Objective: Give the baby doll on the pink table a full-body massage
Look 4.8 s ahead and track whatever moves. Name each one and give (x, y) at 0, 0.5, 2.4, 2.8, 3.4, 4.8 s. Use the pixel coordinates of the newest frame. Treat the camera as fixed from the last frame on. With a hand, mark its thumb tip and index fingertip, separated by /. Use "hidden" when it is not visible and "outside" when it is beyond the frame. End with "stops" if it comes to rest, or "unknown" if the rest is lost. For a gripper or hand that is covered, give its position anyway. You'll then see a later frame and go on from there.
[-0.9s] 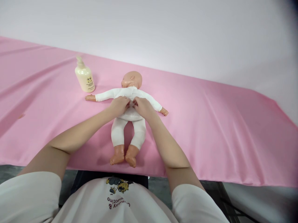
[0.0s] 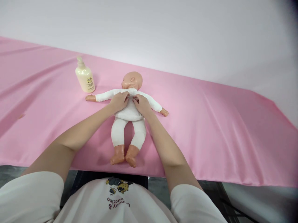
left hand: (127, 98)/(129, 96) (127, 99)/(129, 96) (129, 108)/(125, 110) (126, 106)/(123, 108) (124, 100)/(126, 102) (132, 113)/(130, 112)
right hand: (134, 100)/(132, 98) (135, 99)/(134, 95) (141, 111)/(134, 112) (139, 107)/(135, 109) (140, 102)/(135, 102) (137, 111)/(134, 113)

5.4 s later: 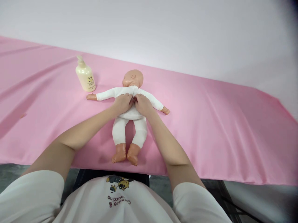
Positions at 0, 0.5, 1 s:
left hand: (132, 100)/(131, 100) (129, 96)/(130, 93) (130, 91)/(129, 90)
right hand: (137, 101)/(134, 100) (138, 98)/(136, 93) (133, 92)/(134, 93)

